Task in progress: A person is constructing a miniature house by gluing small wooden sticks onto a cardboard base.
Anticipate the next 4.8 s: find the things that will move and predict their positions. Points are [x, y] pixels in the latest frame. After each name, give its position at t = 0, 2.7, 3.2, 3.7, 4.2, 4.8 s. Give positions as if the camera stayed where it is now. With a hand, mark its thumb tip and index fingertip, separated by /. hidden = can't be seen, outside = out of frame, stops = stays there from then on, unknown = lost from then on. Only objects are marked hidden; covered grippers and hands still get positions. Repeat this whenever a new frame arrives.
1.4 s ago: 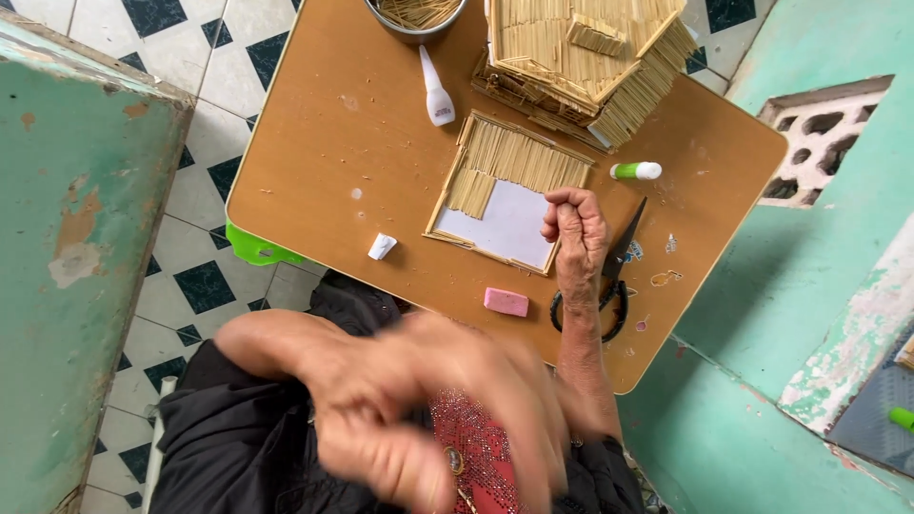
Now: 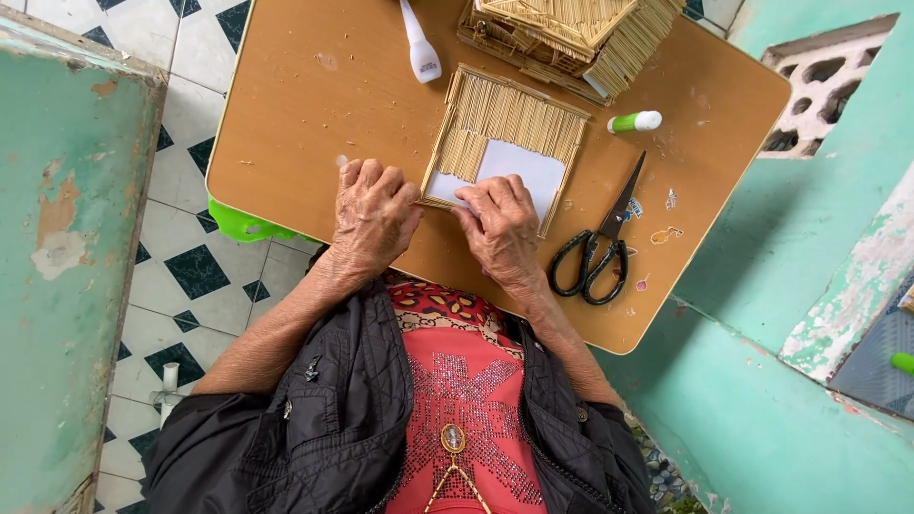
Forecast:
metal bowl of sticks: hidden outside outside outside [351, 17] [354, 18]
white glue bottle with long nozzle: [420, 49] [420, 49] [420, 49] [423, 8] [436, 7] [432, 45]
left hand: [418, 212]/[409, 201] [329, 2]/outside [320, 14]/outside [331, 27]/[325, 32] [345, 83]/[355, 64] [382, 69]/[358, 16]
right hand: [452, 205]/[460, 196] [560, 192]/[556, 184] [436, 86]/[436, 77] [429, 29]/[427, 11] [428, 34]/[430, 30] [464, 108]/[468, 108]

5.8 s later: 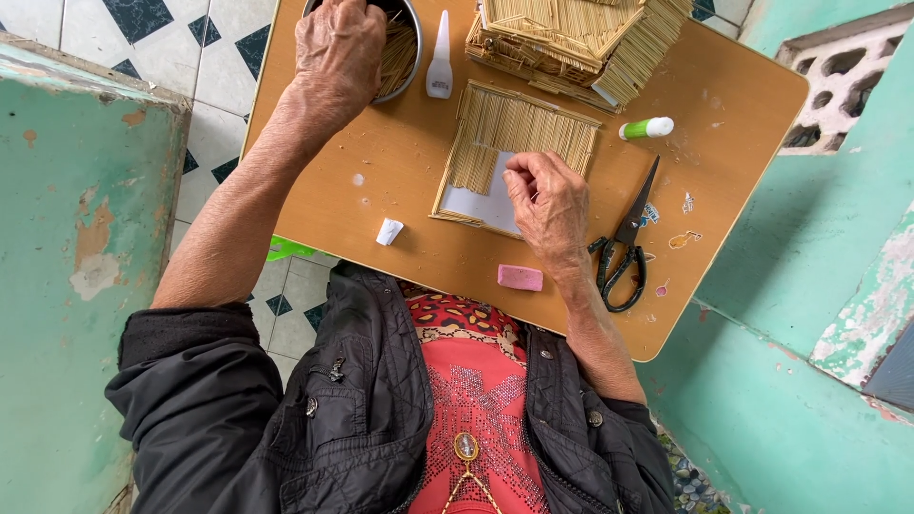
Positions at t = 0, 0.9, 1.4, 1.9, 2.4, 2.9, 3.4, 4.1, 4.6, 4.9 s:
small bunch of wooden sticks: hidden hidden hidden hidden hidden [448, 95] [529, 171] [567, 187] [527, 186] [542, 190]
left hand: [369, 65]/[370, 28] [343, 33]/outside [341, 28]/[361, 12] [345, 30]/[368, 7] [324, 41]/[357, 2] [426, 104]/[441, 125] [510, 190]/[520, 200] [506, 179]/[518, 185] [519, 173]/[532, 167] [531, 187]/[541, 175]
right hand: [511, 169]/[510, 170] [510, 181]/[509, 179] [504, 184]/[504, 180] [502, 187]/[501, 184] [500, 187]/[500, 183] [503, 166]/[496, 149] [518, 182]/[509, 173] [561, 179]/[552, 187] [517, 184]/[523, 194] [529, 187]/[533, 196]

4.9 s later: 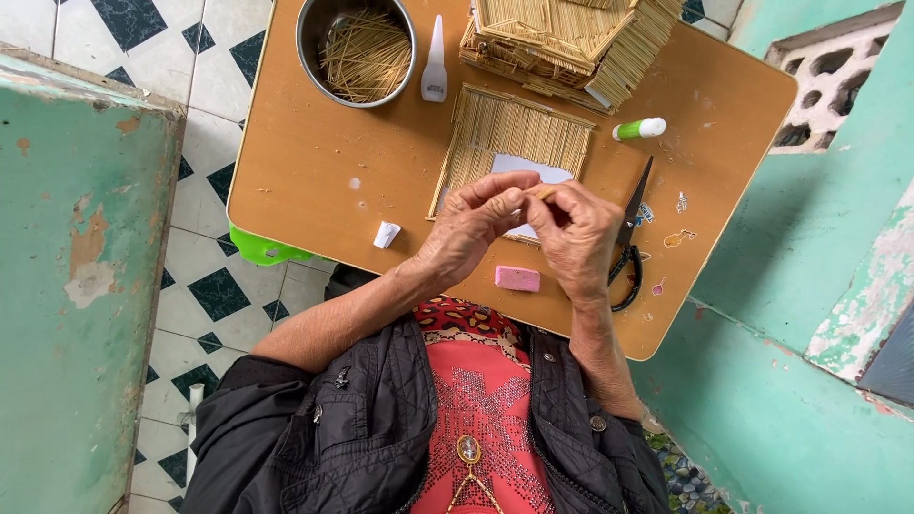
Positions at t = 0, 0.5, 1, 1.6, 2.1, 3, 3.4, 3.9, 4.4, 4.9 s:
small bunch of wooden sticks: [534, 193] [561, 213] [564, 222] [564, 228] [571, 237] [718, 131] [709, 132] [711, 133] [697, 178] [585, 241]
left hand: [524, 190]/[534, 178] [542, 222]/[547, 219] [548, 227]/[557, 225] [545, 229]/[555, 231] [554, 234]/[563, 228] [537, 236]/[549, 237] [538, 241]/[549, 244] [536, 244]/[548, 247] [541, 240]/[555, 224] [568, 251]/[576, 245]
right hand: [522, 190]/[526, 199] [538, 212]/[546, 204] [544, 228]/[556, 220] [547, 227]/[551, 221] [556, 231]/[561, 229] [712, 119]/[713, 125] [698, 123]/[701, 126] [699, 127]/[699, 134] [696, 167]/[681, 180] [568, 241]/[573, 241]

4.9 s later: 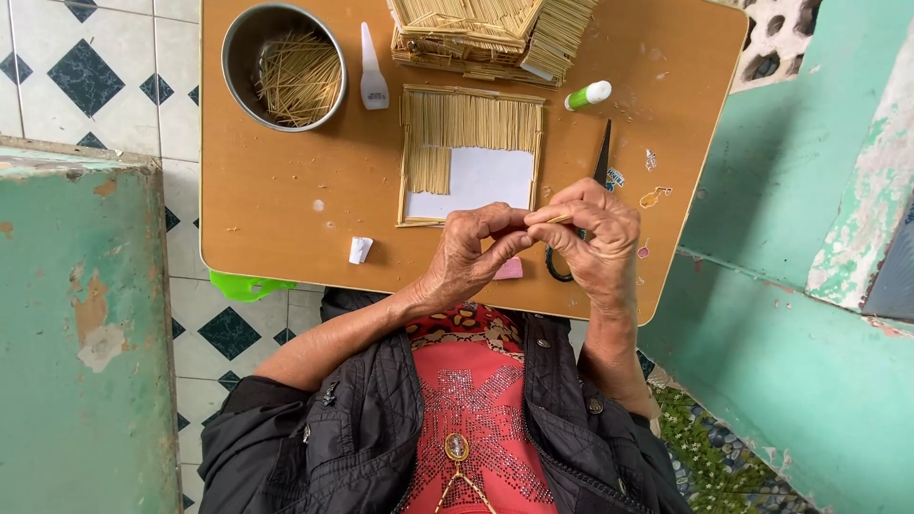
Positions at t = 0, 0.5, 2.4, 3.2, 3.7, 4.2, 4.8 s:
small bunch of wooden sticks: [546, 220] [526, 216] [466, 200] [458, 193] [443, 189] [436, 182] [437, 178]
black scissors: [600, 171] [600, 171] [600, 171] [600, 171] [600, 171] [599, 206] [579, 233]
left hand: [532, 233]/[539, 225] [519, 228]/[524, 226] [467, 208]/[478, 208] [462, 205]/[473, 206] [448, 200]/[459, 202] [442, 191]/[454, 192] [442, 189]/[453, 190]
right hand: [528, 224]/[534, 222] [511, 216]/[520, 214] unknown

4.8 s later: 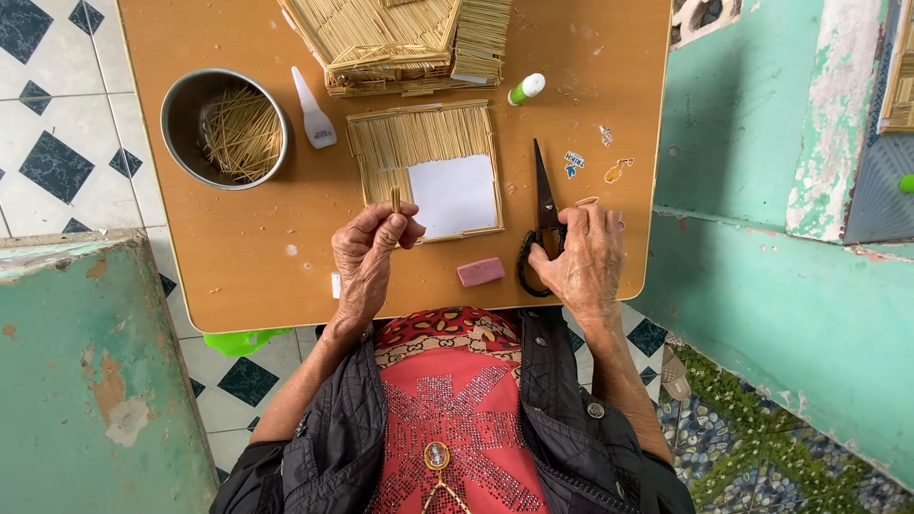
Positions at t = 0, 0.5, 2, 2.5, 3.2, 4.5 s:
small bunch of wooden sticks: [396, 203] [397, 202] [390, 189] [381, 184] [368, 192] [417, 189]
pink eraser block: [480, 271] [474, 271] [529, 5] outside [634, 21] [592, 190]
left hand: [402, 213]/[415, 210] [404, 212]/[416, 210] [394, 206]/[406, 196] [384, 202]/[391, 190] [374, 211]/[383, 198] [420, 200]/[432, 198]
right hand: [542, 246]/[562, 223] [483, 275]/[479, 262] outside outside [644, 21]/[647, 9] [603, 192]/[599, 186]

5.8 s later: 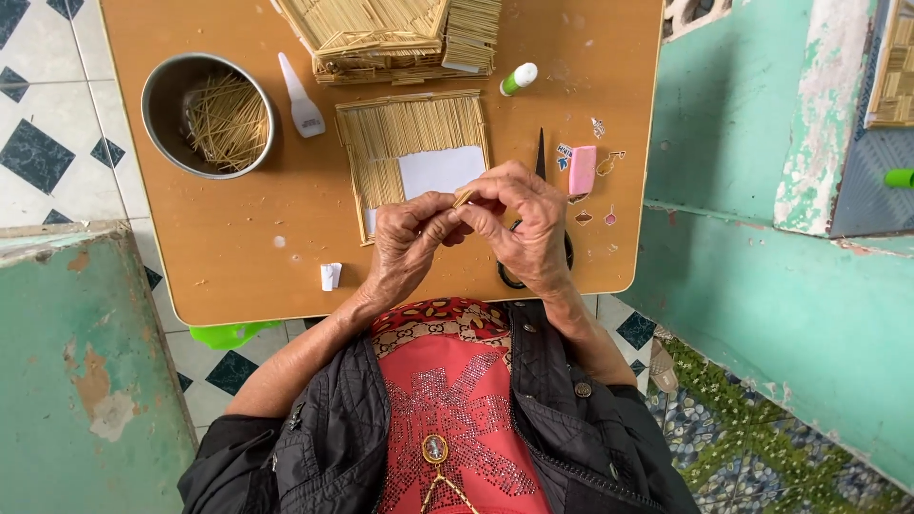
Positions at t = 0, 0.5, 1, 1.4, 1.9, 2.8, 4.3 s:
small bunch of wooden sticks: [460, 201] [483, 184] [482, 191] [485, 194] [436, 170] [486, 168] [526, 194]
pink eraser block: [583, 170] [583, 170] [583, 170] [583, 170] [581, 168] [559, 173] [574, 169]
left hand: [462, 208]/[470, 212] [469, 200]/[481, 199] [470, 202]/[482, 202] [471, 203]/[482, 202] [432, 184]/[442, 187] [481, 185]/[485, 185] [497, 201]/[499, 208]
right hand: [452, 208]/[460, 193] [474, 185]/[478, 185] [472, 191]/[484, 196] [470, 197]/[478, 193] [578, 172]/[596, 160] [557, 181]/[584, 172] [565, 172]/[588, 166]

